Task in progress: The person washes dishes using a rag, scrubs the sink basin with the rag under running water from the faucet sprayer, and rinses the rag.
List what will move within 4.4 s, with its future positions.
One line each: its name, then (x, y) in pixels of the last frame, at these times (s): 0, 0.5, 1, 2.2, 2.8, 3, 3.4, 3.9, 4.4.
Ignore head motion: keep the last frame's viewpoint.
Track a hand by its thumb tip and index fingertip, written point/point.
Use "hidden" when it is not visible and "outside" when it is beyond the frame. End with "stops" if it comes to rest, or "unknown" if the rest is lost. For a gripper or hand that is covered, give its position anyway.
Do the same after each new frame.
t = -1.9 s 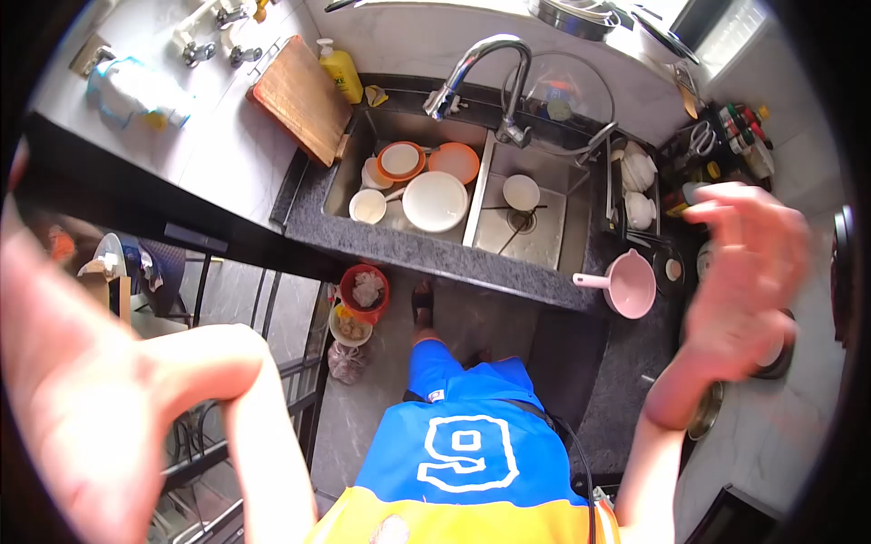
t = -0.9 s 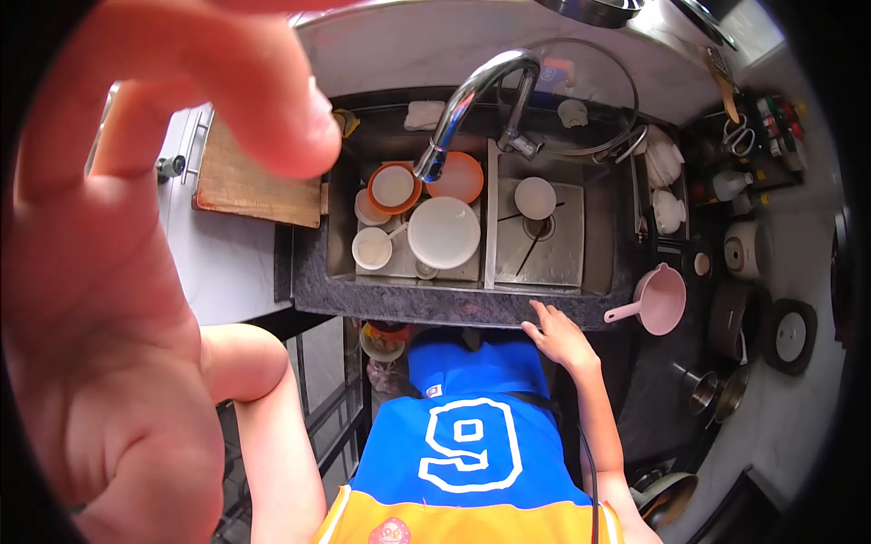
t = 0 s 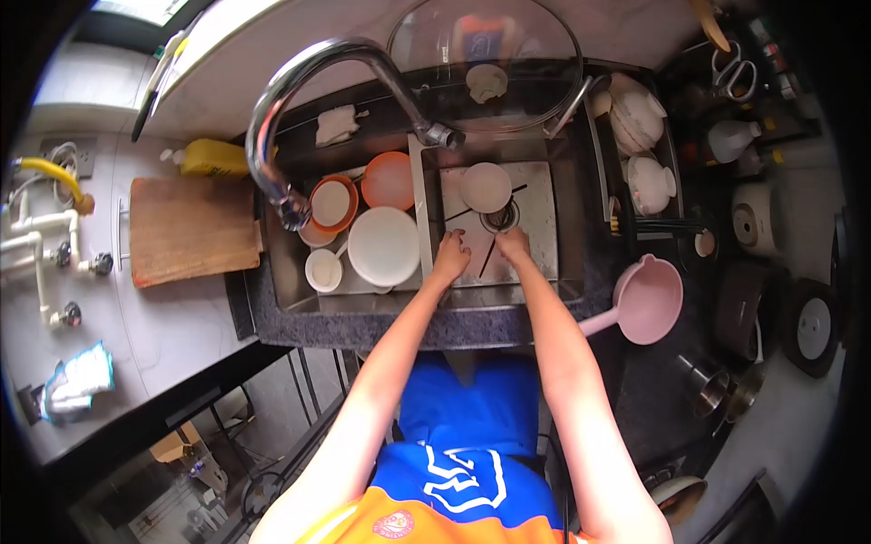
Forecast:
pair of black chopsticks: (490, 245) (495, 235) (515, 222) (333, 206) stops
small white bowl: (486, 188) (486, 188) (486, 188) (488, 183) (364, 227) (334, 219) (297, 253) (327, 243) (335, 226)
left hand: (465, 252)/(462, 233) (466, 226)/(463, 217) (495, 265)/(494, 257) (336, 250)/(330, 238) (337, 259)/(322, 231) (314, 253)/(293, 220) (296, 264)/(283, 235) (301, 238)/(315, 228) (312, 225)/(324, 213)
right hand: (495, 236)/(498, 244) (490, 235)/(497, 239) (508, 236)/(507, 242) (493, 204)/(498, 194) (389, 229)/(388, 206) (361, 231)/(349, 209) (328, 251)/(309, 228) (426, 152)/(429, 145) (341, 206)/(336, 209)

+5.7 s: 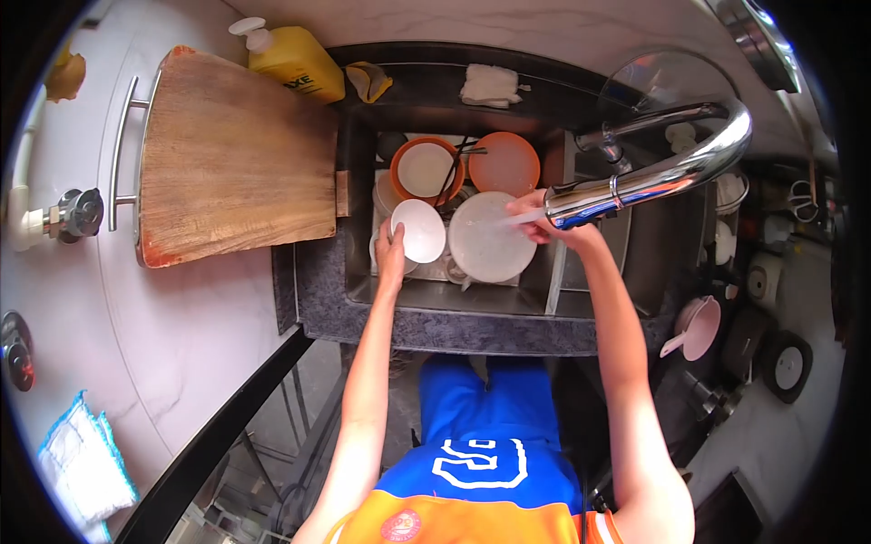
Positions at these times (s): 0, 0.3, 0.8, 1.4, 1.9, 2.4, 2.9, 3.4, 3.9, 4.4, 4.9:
small white bowl: (418, 231) (406, 241) (402, 261) stops
white dish rag: (490, 86) (490, 86) (490, 86) (483, 113) (512, 291) (524, 172) (649, 307) (642, 317) (696, 334) (656, 274) (634, 264)
chrome faucet with pull-out sprayer: (585, 204) (585, 204) (585, 204) (585, 204) (585, 204) (646, 220) (705, 274) stops
pink plastic ladle: (698, 328) (698, 328) (698, 328) (698, 328) (698, 328) (698, 328) (698, 328) (698, 328) (724, 324) (717, 319) (717, 319)
left hand: (402, 225)/(393, 216) (415, 252)/(399, 224) (388, 257)/(381, 240) (377, 256)/(371, 241) (427, 415)/(441, 431) unknown
right hand: (524, 207)/(523, 219) (656, 203)/(642, 205) (533, 159)/(534, 147) (496, 138)/(494, 119) (534, 313)/(535, 292) (544, 205)/(559, 200) (672, 315)/(666, 304) (657, 308)/(648, 306) (708, 328)/(700, 319) (665, 275)/(657, 263) (630, 269)/(626, 257)

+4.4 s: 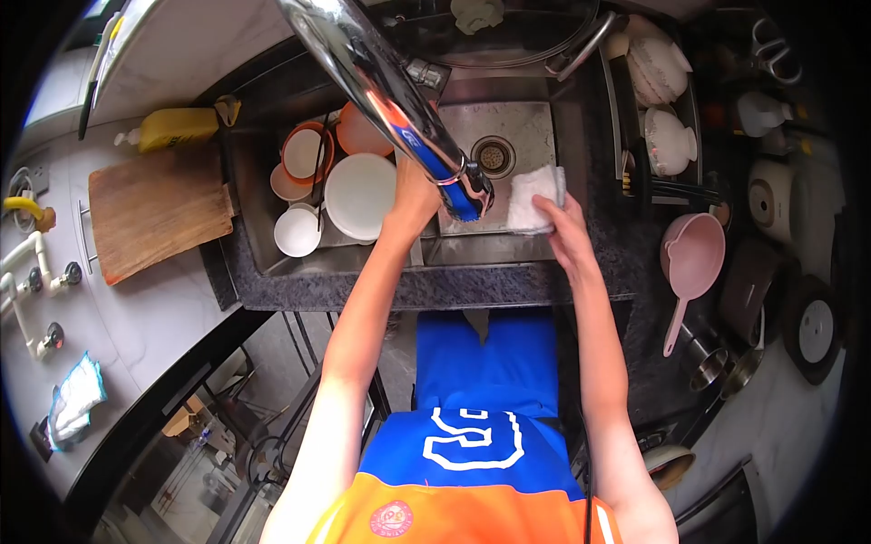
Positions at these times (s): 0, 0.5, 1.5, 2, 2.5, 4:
white dish rag: (535, 199) (515, 191) (449, 187) (460, 195) (488, 114) (494, 139)
chrome faucet with pull-out sprayer: (460, 188) (471, 185) (384, 221) (385, 200) (384, 177) (378, 195)
left hand: (452, 153)/(431, 106) (508, 216)/(476, 143) (419, 229)/(403, 223) (423, 191)/(407, 185) (415, 155)/(393, 150) (415, 186)/(396, 176)
right hand: (537, 197)/(536, 184) (498, 199)/(501, 184) (456, 192)/(456, 189) (456, 207)/(450, 193) (488, 113)/(498, 111) (496, 137)/(511, 131)

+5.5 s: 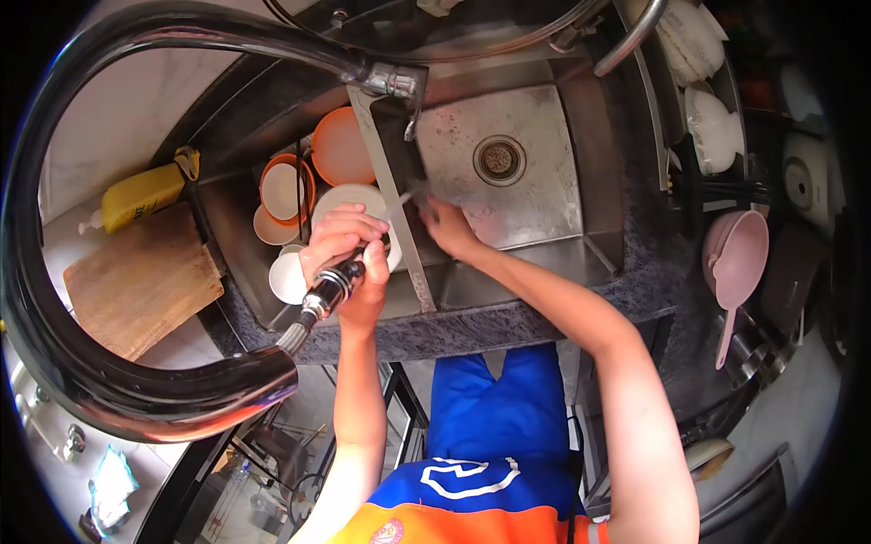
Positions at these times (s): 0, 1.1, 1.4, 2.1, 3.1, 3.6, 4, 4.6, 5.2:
white dish rag: (422, 200) hidden hidden (561, 139) (557, 161) (504, 137) (450, 116) (475, 218) (515, 227)
chrome faucet with pull-out sprayer: (336, 284) (413, 295) (467, 293) (470, 263) (424, 286) (413, 288) (406, 294) (394, 301) (393, 300)
left hand: (384, 240)/(349, 240) (478, 276)/(447, 265) (539, 287)/(510, 268) (532, 249)/(506, 240) (482, 260)/(449, 251) (469, 266)/(434, 256) (460, 268)/(430, 261) (449, 276)/(420, 269) (449, 277)/(420, 271)
right hand: (423, 216)/(425, 200) (571, 255)/(571, 255) (578, 262)/(576, 257) (568, 155)/(564, 145) (559, 164)/(558, 133) (520, 144)/(509, 117) (453, 126)/(451, 102) (485, 239)/(469, 231) (525, 246)/(507, 237)

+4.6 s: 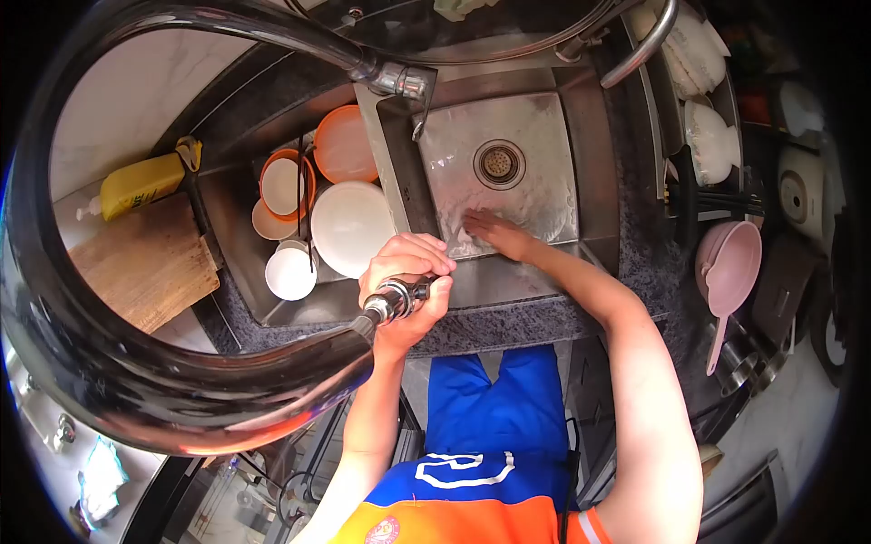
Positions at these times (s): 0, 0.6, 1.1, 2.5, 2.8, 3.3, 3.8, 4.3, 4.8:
white dish rag: (474, 220) (512, 231) (550, 191) (437, 165) (449, 200) (531, 221) (567, 269) (494, 306) (483, 291)
chrome faucet with pull-out sprayer: (399, 296) (395, 293) (397, 286) (393, 293) (397, 292) (405, 274) (406, 308) (432, 322) (432, 322)
left hand: (453, 273)/(426, 266) (454, 274)/(426, 267) (451, 266)/(425, 258) (449, 265)/(422, 254) (452, 269)/(420, 255) (472, 275)/(448, 278) (430, 362)/(403, 272) (484, 302)/(486, 271) (465, 307)/(477, 283)
right hand: (482, 242)/(467, 233) (521, 250)/(504, 240) (555, 205)/(555, 189) (444, 176)/(434, 165) (451, 208)/(439, 199) (523, 218)/(540, 201) (603, 262)/(583, 239) (507, 326)/(502, 286) (523, 284)/(515, 285)

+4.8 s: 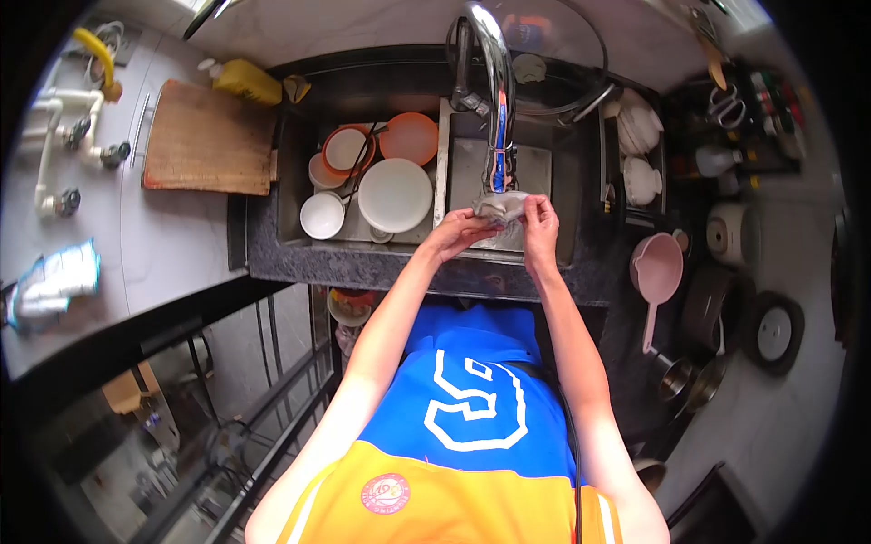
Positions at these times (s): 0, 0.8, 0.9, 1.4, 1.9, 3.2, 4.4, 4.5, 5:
white dish rag: (501, 207) (518, 222) (526, 227) (504, 203) (503, 210) (505, 209) (529, 208) (527, 212) (488, 219)
left hand: (487, 218)/(494, 211) (511, 210)/(511, 193) (513, 217)/(512, 213) (483, 192)/(474, 194) (490, 202)/(497, 205) (464, 175)/(465, 188) (499, 190)/(492, 181) (491, 197)/(492, 186) (458, 182)/(466, 186)
right hand: (526, 197)/(520, 202) (532, 207)/(529, 198) (537, 205)/(535, 200) (533, 188)/(535, 196) (524, 178)/(517, 185) (541, 197)/(539, 210) (563, 198)/(559, 200) (563, 201)/(559, 203) (526, 199)/(510, 198)

